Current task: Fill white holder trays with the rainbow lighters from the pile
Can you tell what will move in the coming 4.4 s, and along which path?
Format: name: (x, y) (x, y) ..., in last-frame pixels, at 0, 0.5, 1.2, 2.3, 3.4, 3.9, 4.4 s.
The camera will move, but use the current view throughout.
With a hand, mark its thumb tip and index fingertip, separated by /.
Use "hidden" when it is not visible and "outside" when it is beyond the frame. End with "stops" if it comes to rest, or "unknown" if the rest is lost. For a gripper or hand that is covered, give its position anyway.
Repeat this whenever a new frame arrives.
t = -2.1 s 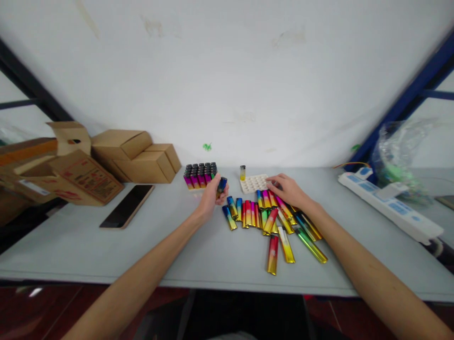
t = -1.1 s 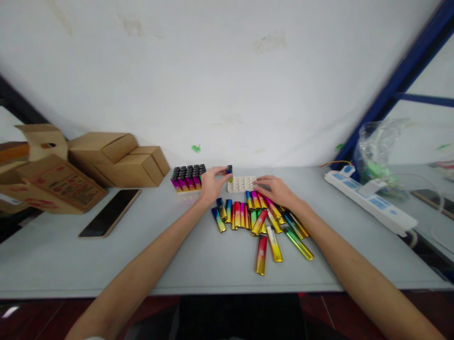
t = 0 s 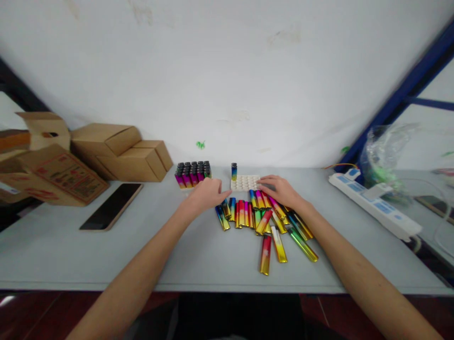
blue and gold lighter: (226, 209) (227, 204) (225, 174) (225, 175) (231, 178) stops
blue and gold lighter: (222, 217) (222, 217) (222, 217) (222, 217) (222, 217) (222, 217) (218, 207)
left hand: (231, 193)/(220, 197) (233, 189)/(224, 197) (237, 170)/(232, 178) (229, 171)/(228, 171) (234, 179)/(229, 180) (230, 202)/(211, 208) (224, 202)/(217, 204)

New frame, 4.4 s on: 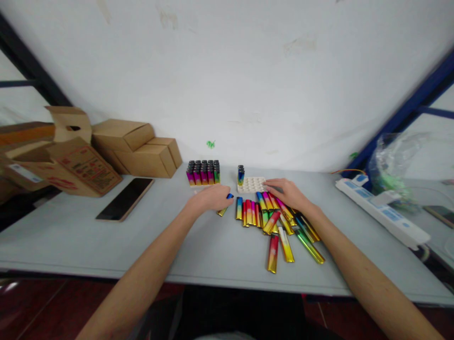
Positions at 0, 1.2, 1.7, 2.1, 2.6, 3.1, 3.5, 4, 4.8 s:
blue and gold lighter: (226, 205) (235, 180) (237, 174) (237, 173) (239, 178) (242, 181) (240, 180) (241, 180) hidden
blue and gold lighter: (239, 208) (239, 208) (239, 208) (239, 208) (239, 208) (239, 208) (239, 208) (239, 207) (241, 181)
left hand: (232, 200)/(226, 202) (244, 177)/(234, 187) (245, 173)/(241, 178) (241, 172)/(238, 170) (241, 179)/(237, 176) (244, 182)/(241, 179) (244, 182)/(236, 182) (245, 204)/(231, 206) (248, 184)/(245, 183)

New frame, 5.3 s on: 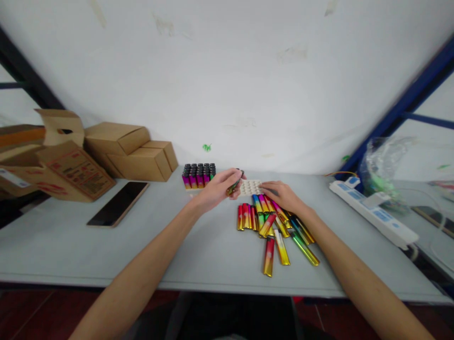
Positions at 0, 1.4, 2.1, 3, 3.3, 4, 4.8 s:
blue and gold lighter: (233, 188) (232, 176) (235, 184) stops
red and gold lighter: (240, 217) (240, 217) (240, 217) (240, 217) (240, 217) (235, 212) (231, 178)
left hand: (243, 174)/(243, 180) (236, 174)/(237, 173) (240, 189)/(238, 182) (241, 193)/(231, 189) (246, 204)/(231, 208) (242, 207)/(235, 214) (241, 172)/(236, 187)

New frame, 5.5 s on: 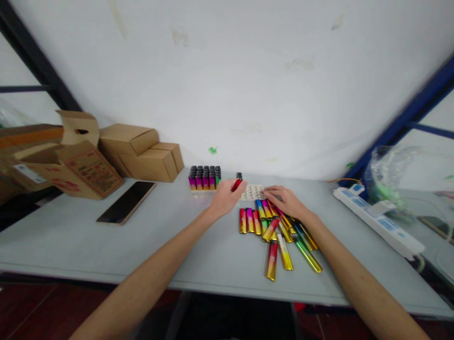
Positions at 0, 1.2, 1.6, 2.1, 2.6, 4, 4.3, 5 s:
red and gold lighter: (236, 185) (243, 178) stops
red and gold lighter: (243, 221) (243, 221) (243, 221) (243, 221) (238, 212) hidden (242, 168) (243, 180)
left hand: (246, 181)/(236, 195) (245, 179)/(245, 175) (243, 184)/(242, 178) (244, 200)/(236, 205) (240, 212)/(235, 217) unknown

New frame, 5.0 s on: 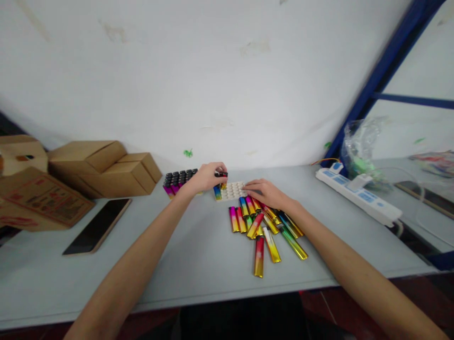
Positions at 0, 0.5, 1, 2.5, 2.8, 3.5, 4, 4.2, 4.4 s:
magenta and gold lighter: (233, 219) (233, 219) (233, 219) (217, 195) (215, 198) (211, 178) (223, 178) (223, 183) (224, 183)
left hand: (227, 179)/(226, 176) (227, 181)/(226, 176) (232, 195)/(226, 203) (229, 190)/(221, 202) (224, 194)/(217, 205) (217, 177)/(216, 178) (228, 178)/(225, 174) (229, 182)/(226, 179) (230, 182)/(227, 178)

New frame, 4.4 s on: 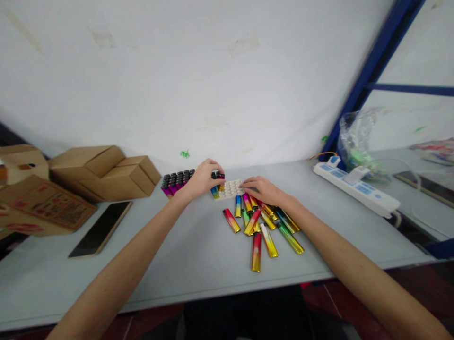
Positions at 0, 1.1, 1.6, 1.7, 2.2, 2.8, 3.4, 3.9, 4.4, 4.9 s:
red and gold lighter: (232, 220) (233, 220) (217, 200) (215, 198) (217, 202) (209, 199) (211, 199) (210, 186) (221, 185) (220, 185)
left hand: (226, 180)/(223, 177) (231, 210)/(219, 220) (225, 198)/(224, 201) (225, 195)/(222, 194) (227, 195)/(224, 196) (218, 195)/(212, 209) (222, 194)/(218, 202) (216, 185)/(214, 181) (225, 183)/(224, 179) (222, 186)/(221, 184)

